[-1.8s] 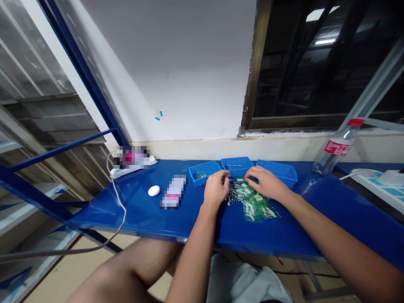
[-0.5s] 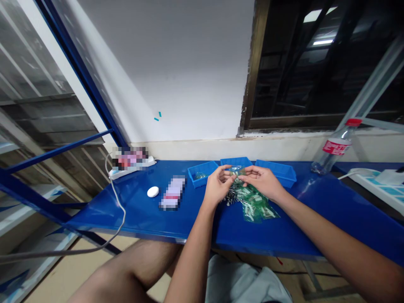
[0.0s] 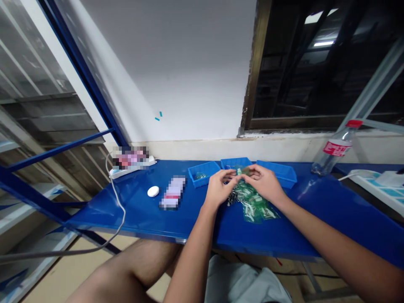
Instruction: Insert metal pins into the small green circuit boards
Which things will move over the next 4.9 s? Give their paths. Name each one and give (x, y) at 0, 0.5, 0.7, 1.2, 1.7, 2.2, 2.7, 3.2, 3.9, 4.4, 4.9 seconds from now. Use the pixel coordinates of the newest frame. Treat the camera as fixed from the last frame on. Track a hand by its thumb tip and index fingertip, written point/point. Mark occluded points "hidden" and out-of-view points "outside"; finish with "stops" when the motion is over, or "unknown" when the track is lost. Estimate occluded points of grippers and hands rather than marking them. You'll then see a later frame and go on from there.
small green circuit board in clear bag: (240, 173) (232, 174) (232, 174) (241, 171) (231, 173) (238, 172) (236, 174) (242, 174) (236, 174) hidden hidden
left hand: (241, 178)/(238, 173) (237, 178)/(232, 164) (239, 179)/(229, 163) (237, 175)/(231, 167) (234, 175)/(235, 170) (238, 178)/(233, 170) (236, 178)/(238, 173) (242, 182)/(239, 173) (239, 178)/(238, 174) (218, 172)/(218, 174) (222, 173)/(220, 176)
right hand: (241, 177)/(243, 172) (239, 178)/(239, 171) (240, 178)/(239, 177) (243, 173)/(245, 171) (241, 177)/(240, 171) (244, 172)/(243, 172) (244, 172)/(244, 172) (241, 176)/(244, 172) (241, 176)/(241, 173) (240, 177)/(238, 174) (236, 188)/(230, 184)

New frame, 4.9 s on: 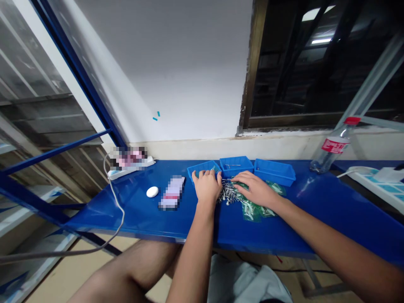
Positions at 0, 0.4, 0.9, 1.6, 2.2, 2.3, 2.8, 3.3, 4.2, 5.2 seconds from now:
small metal pin: hidden hidden (232, 189) (237, 178) (236, 181) (237, 181) (239, 177) (235, 177) (238, 177) (239, 164)
left hand: (221, 173)/(218, 175) (220, 172)/(218, 174) (228, 174)/(231, 173) (237, 177)/(241, 178) (235, 183)/(238, 179) (236, 183)/(240, 179) (238, 179)/(237, 173) (235, 177)/(231, 165) (238, 183)/(240, 171) (223, 170)/(221, 162)
right hand: (235, 187)/(229, 183) (232, 192)/(228, 190) (237, 189)/(233, 190) (239, 180)/(240, 174) (241, 181)/(239, 182) (242, 182)/(240, 182) (242, 179)/(239, 172) (237, 179)/(234, 176) (239, 176)/(242, 180) (240, 170)/(240, 173)

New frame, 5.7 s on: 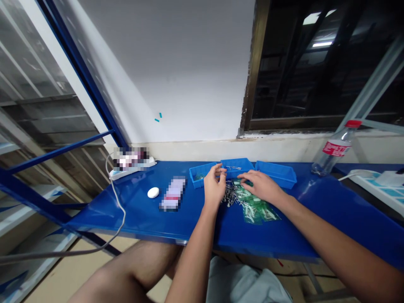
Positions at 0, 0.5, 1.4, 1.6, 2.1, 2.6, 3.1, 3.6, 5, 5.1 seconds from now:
small green circuit board in clear bag: (243, 183) (237, 177) (240, 173) (236, 174) (236, 172) (237, 174) (236, 174) (234, 172) hidden hidden
left hand: (223, 173)/(224, 165) (238, 180)/(235, 170) (243, 183)/(242, 173) (235, 177)/(238, 172) (236, 177)/(233, 169) (235, 177)/(238, 174) (239, 180)/(235, 172) (233, 174)/(232, 170) (224, 173)/(226, 169) (226, 173)/(228, 170)
right hand: (243, 184)/(236, 180) (243, 175)/(240, 171) (241, 175)/(243, 171) (245, 170)/(241, 170) (240, 178)/(241, 174) (244, 170)/(243, 168) (240, 178)/(240, 177) (242, 173)/(240, 170) (231, 195)/(228, 197) (233, 188)/(230, 190)

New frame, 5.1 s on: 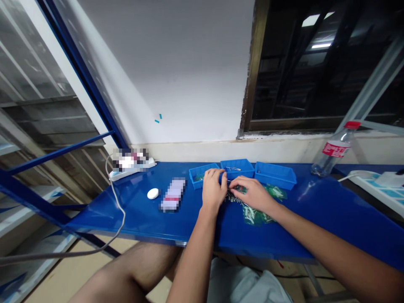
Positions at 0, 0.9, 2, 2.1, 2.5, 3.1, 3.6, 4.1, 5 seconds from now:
small metal pin: (230, 189) (239, 179) (239, 180) (239, 181) (238, 181) (239, 181) (238, 180) (240, 178) (264, 172)
left hand: (226, 174)/(228, 172) (239, 180)/(242, 182) (239, 180)/(241, 182) (239, 180)/(241, 181) (236, 184)/(238, 180) (239, 181)/(239, 180) (234, 183)/(238, 177) (235, 181)/(236, 173) (230, 178)/(233, 175)
right hand: (233, 189)/(230, 191) (242, 181)/(239, 178) (241, 183)/(238, 180) (241, 183)/(238, 181) (239, 181)/(238, 179) (241, 183)/(237, 180) (239, 181)/(239, 179) (242, 181)/(240, 175) (265, 172)/(263, 173)

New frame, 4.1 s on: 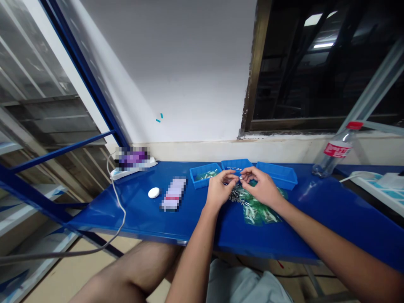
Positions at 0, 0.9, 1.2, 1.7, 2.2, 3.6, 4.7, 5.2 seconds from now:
small metal pin: (241, 178) (265, 172) hidden hidden hidden hidden hidden hidden
left hand: (236, 181)/(237, 173) (231, 177)/(233, 174) (229, 178)/(233, 176) (225, 172)/(225, 182) (220, 171)/(222, 180) (234, 178)/(234, 174) (232, 179)/(236, 177) (233, 177)/(231, 173)
right hand: (243, 180)/(241, 175) (266, 172)/(264, 173) (264, 170)/(260, 170) (231, 200)/(226, 201) (227, 198)/(223, 198) (237, 179)/(233, 176) (235, 177)/(237, 175) (235, 178)/(237, 173)

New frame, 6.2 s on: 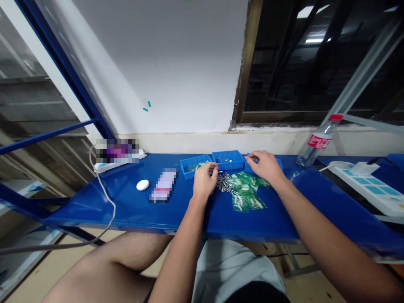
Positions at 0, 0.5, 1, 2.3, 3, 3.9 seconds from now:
small green circuit board in clear bag: hidden (236, 180) (231, 168) (223, 166) (228, 167) (221, 164)
left hand: (217, 168)/(220, 166) (217, 169)/(220, 167) (229, 173)/(227, 162) (224, 168)/(225, 166) (226, 172)/(229, 167) (222, 168)/(220, 159)
right hand: (246, 158)/(247, 161) (233, 187)/(229, 177) (234, 167)/(231, 165) (227, 167)/(225, 163) (228, 161)/(227, 164) (225, 168)/(224, 163)

